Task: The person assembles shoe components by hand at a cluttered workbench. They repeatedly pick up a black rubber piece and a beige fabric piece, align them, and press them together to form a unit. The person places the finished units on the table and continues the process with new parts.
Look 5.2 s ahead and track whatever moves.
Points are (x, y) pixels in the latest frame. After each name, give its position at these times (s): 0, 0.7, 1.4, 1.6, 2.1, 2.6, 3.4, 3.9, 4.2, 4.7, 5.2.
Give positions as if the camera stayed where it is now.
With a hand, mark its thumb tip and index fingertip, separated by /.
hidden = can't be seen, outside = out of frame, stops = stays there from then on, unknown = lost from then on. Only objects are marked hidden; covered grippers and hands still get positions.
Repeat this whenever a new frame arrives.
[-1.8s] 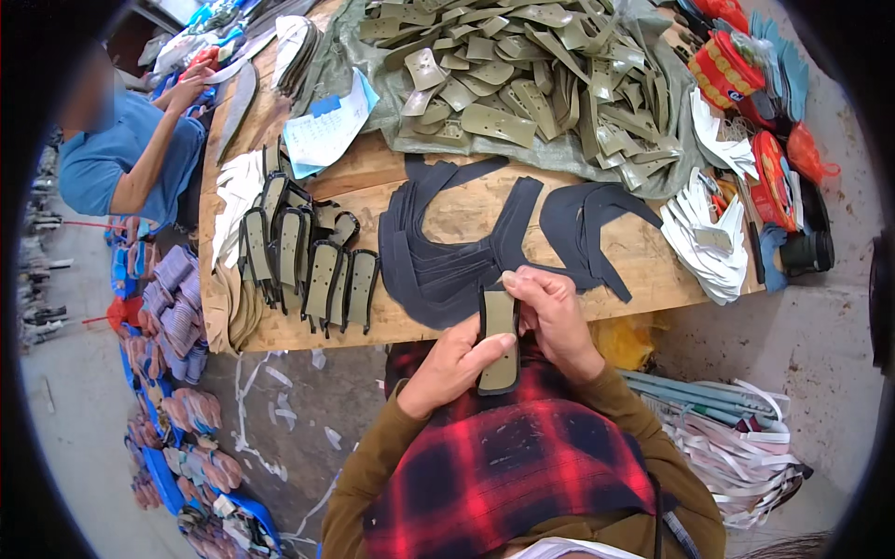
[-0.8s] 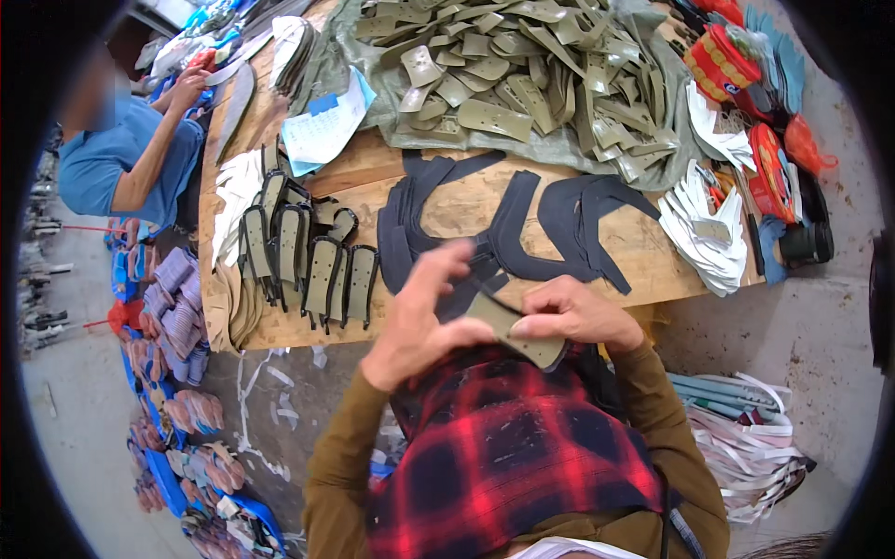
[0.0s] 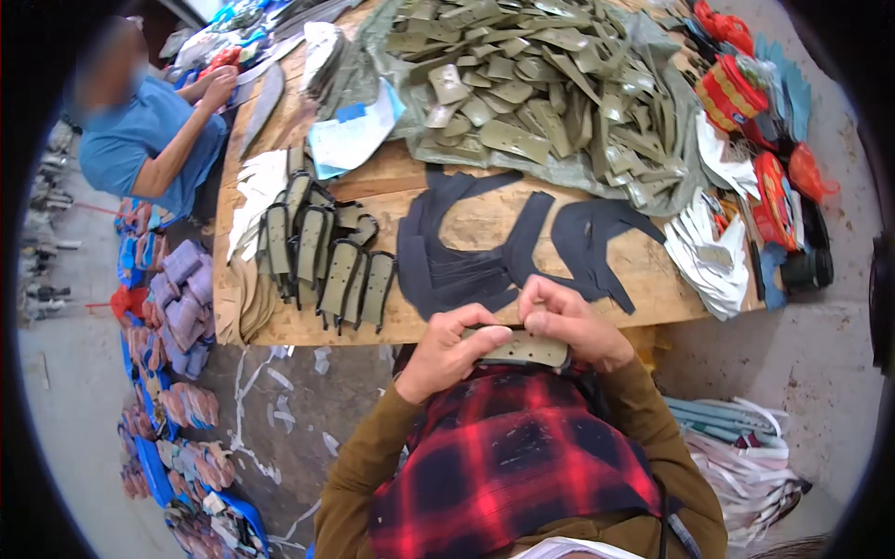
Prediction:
olive plate with black edging: (520, 348) (520, 317) (538, 336) (538, 332) (511, 317) (505, 315) (505, 306) (392, 261) (344, 278) stops
black V-shaped fabric strip: (603, 215) (603, 215) (603, 215) (603, 215) (603, 215) (603, 215) (603, 215) (603, 215) (610, 222) (594, 244) (556, 305)
left hand: (499, 332)/(497, 336) (500, 312)/(501, 317) (523, 337)/(532, 344) (524, 337)/(517, 349) (504, 324)/(507, 323) (500, 322)/(500, 303) (504, 327)/(520, 330) (394, 283)/(410, 286) (327, 243)/(296, 217) (551, 270)/(563, 273) (544, 335)/(536, 344)
right hand: (525, 317)/(527, 315) (551, 264)/(533, 284) (551, 276)/(539, 294) (548, 273)/(541, 291) (533, 277)/(509, 272) (518, 272)/(491, 286) (501, 300)/(499, 282) (523, 299)/(524, 257) (610, 232)/(624, 233) (603, 254)/(611, 246) (565, 337)/(564, 334)

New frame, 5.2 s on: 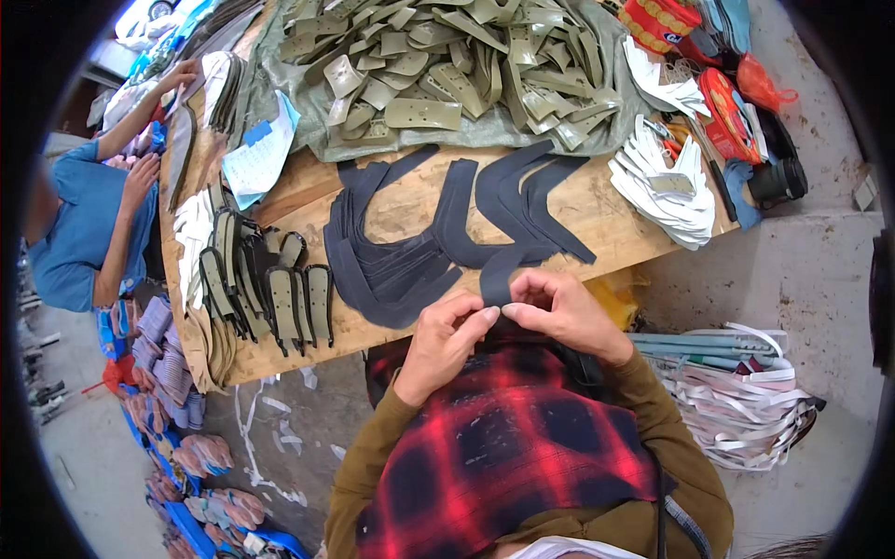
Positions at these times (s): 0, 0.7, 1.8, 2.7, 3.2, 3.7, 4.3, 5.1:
black V-shaped fabric strip: (498, 277) (499, 333) (400, 302) (450, 309) (412, 311) (419, 309) (420, 309) (409, 296)
olive perforated plate: hidden hidden (610, 158) (595, 203) (485, 269) (504, 254) (471, 289) (464, 316)
left hand: (492, 312)/(487, 322) (480, 324)/(482, 331) (359, 295)/(387, 269) (426, 292)/(457, 275) (416, 294)/(463, 282) (418, 291)/(451, 272) (411, 290)/(459, 273) (407, 293)/(447, 276)
right hand: (517, 308)/(515, 304) (546, 306)/(540, 307) (644, 174)/(643, 166) (583, 224)/(587, 188) (482, 302)/(475, 250) (495, 290)/(492, 239) (472, 314)/(463, 283) (475, 325)/(463, 306)

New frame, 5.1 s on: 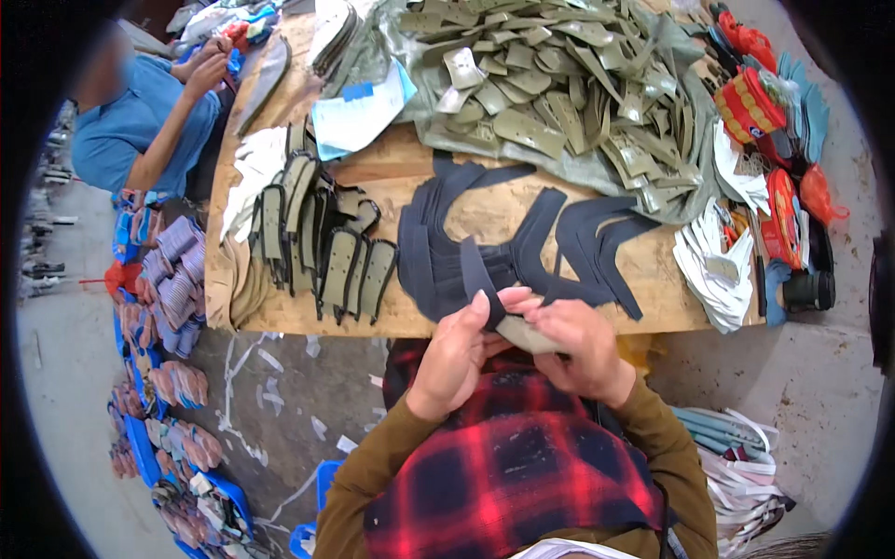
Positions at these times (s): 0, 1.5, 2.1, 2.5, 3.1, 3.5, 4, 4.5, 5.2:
black V-shaped fabric strip: (488, 300) (486, 318) hidden hidden hidden (501, 283) (512, 296) (511, 297) (473, 303)
olive perforated plate: (529, 334) (500, 325) (491, 343) (513, 323) (504, 316) (476, 348) (481, 332) (489, 323) (493, 324)
left hand: (482, 296)/(519, 292) (474, 320)/(489, 313) (489, 288)/(494, 308) (494, 315)/(490, 342) (502, 319)/(511, 279) (490, 351)/(475, 332) (479, 331)/(472, 325) (474, 318)/(473, 312) (504, 327)/(508, 308)
right hand: (534, 345)/(536, 324) (521, 344)/(524, 333) (497, 372)/(490, 324) (515, 351)/(506, 313) (510, 340)/(504, 291) (501, 302)/(481, 306) (496, 306)/(489, 300) (511, 305)/(495, 301) (511, 307)/(510, 320)

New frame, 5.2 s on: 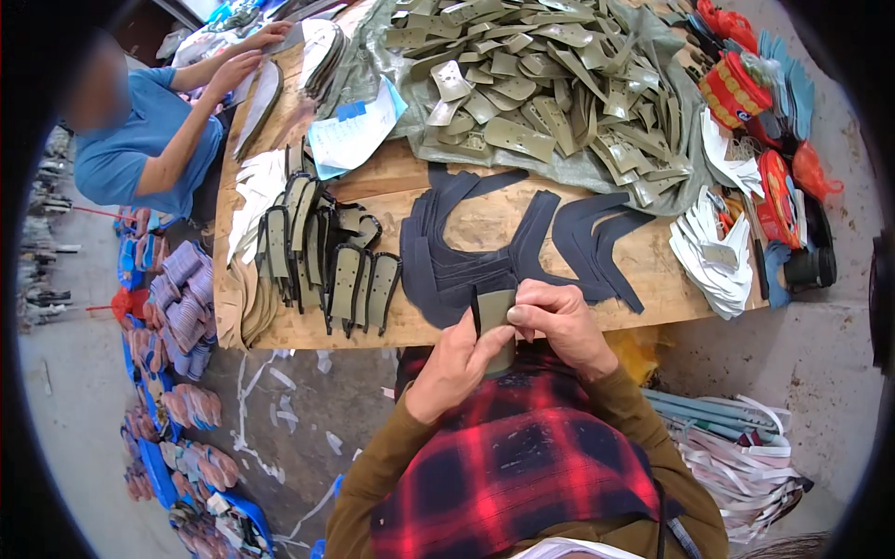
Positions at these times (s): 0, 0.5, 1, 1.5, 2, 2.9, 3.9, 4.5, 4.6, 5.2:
black V-shaped fabric strip: (475, 310) (515, 297) (501, 289) (510, 355) (504, 341) (538, 274) (518, 257) (518, 255) (519, 254) (524, 276)
olive perforated plate: (496, 328) (500, 339) (485, 310) (533, 374) (524, 360) (532, 308) (503, 297) (502, 300) (504, 294) (516, 317)
left hand: (507, 330)/(510, 312) (502, 320)/(507, 327) (453, 253)/(461, 286) (507, 383)/(498, 351) (501, 349)/(493, 356) (515, 317)/(514, 326) (485, 307)/(492, 310) (487, 302)/(499, 310) (474, 291)/(496, 322) (510, 319)/(528, 329)
right hand: (512, 311)/(512, 324) (516, 299)/(515, 311) (485, 322)/(506, 331) (527, 359)/(548, 360) (524, 344)/(525, 326) (564, 253)/(542, 268) (524, 270)/(496, 257) (514, 258)/(486, 251) (530, 254)/(499, 244) (514, 294)/(510, 281)

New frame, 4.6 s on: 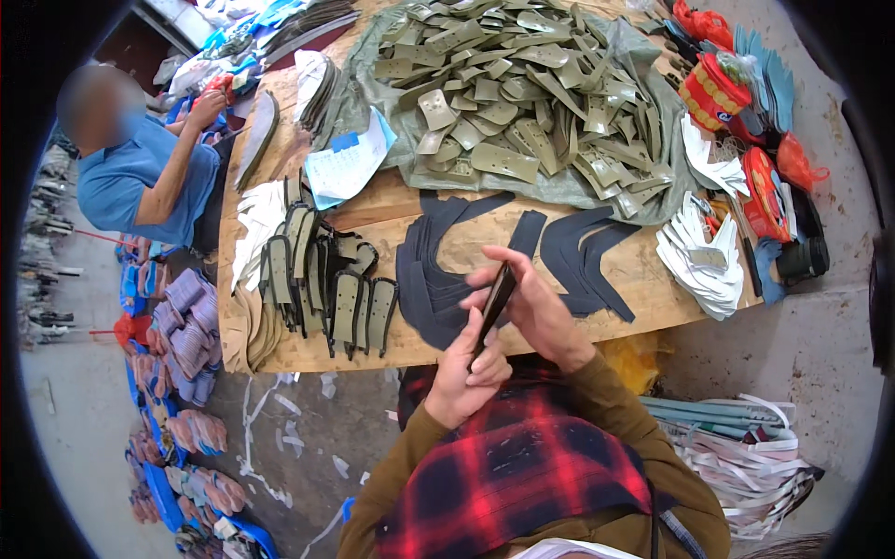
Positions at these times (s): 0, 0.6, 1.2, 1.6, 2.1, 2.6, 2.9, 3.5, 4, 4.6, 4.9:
black V-shaped fabric strip: (505, 273) (512, 294) (496, 306) (513, 329) (517, 343) (384, 280) (348, 281) (327, 295) (349, 262) stops
olive perforated plate: (492, 310) (505, 333) (500, 341) (499, 362) (499, 373) (386, 312) (358, 317) (333, 319) (331, 291) stops
black V-shaped fabric strip: (592, 247) (592, 247) (592, 247) (592, 247) (592, 247) (592, 247) (592, 245) (630, 275) (475, 305) (401, 326) (438, 317)
olive perforated plate: (505, 162) (505, 162) (505, 162) (505, 162) (505, 162) (505, 162) (505, 162) (505, 162) (505, 162) (533, 142) (567, 168)
left hand: (467, 310)/(489, 338) (502, 335)/(521, 343) (514, 360)/(520, 349) (503, 385)/(516, 379) (502, 391)/(510, 394) (405, 337)/(410, 323) (389, 342)/(387, 322) (357, 324)/(350, 312) (483, 341)/(497, 337) (382, 325)/(399, 307) (397, 312)/(423, 288)
right hand: (516, 272)/(488, 264) (504, 311)/(500, 299) (513, 314)/(501, 301) (515, 350)/(511, 339) (518, 365)/(513, 357) (618, 264)/(615, 255) (602, 268)/(609, 261) (647, 256)/(649, 251) (505, 339)/(489, 309) (536, 177)/(539, 165) (598, 193)/(599, 182)

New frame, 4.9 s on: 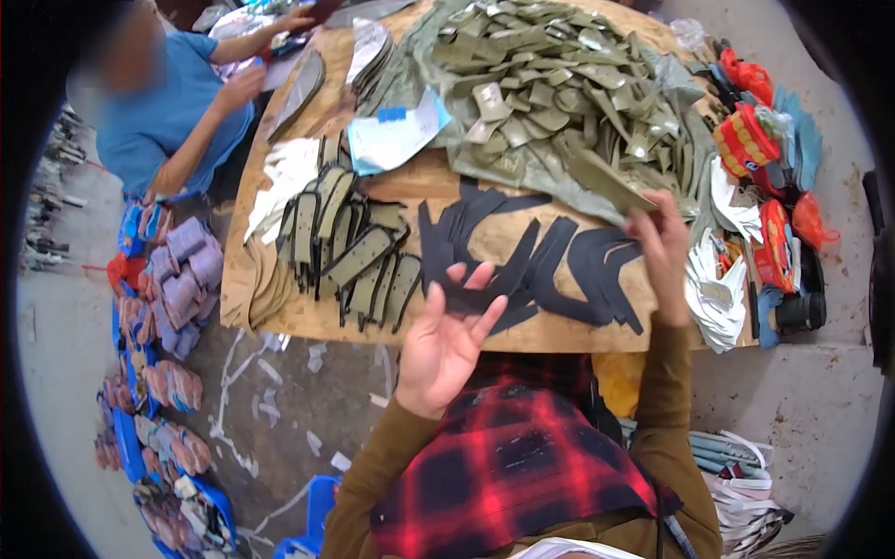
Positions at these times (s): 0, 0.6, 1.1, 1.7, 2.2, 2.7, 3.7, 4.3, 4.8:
black V-shaped fabric strip: (473, 299) (497, 314) (498, 311) (499, 311) (505, 314) (512, 316) (511, 310) (505, 306) (543, 322)
olive perforated plate: (613, 182) (575, 330) (517, 374) (504, 382) (508, 381) (588, 312) (558, 316) (539, 339) (532, 355)
left hand: (429, 287)/(459, 269) (477, 297)/(510, 289) (485, 303)/(515, 285) (485, 308)/(515, 286) (486, 303)/(516, 285) (477, 293)/(507, 276) (498, 302)/(528, 288) (499, 311)/(511, 306) (501, 345)/(508, 328)
right hand: (635, 211)/(637, 201) (586, 340)/(586, 328) (531, 392)/(537, 370) (521, 397)/(526, 379) (523, 399)/(528, 381) (571, 340)/(571, 311) (542, 335)/(549, 312) (539, 352)/(548, 333) (539, 362)/(542, 351)

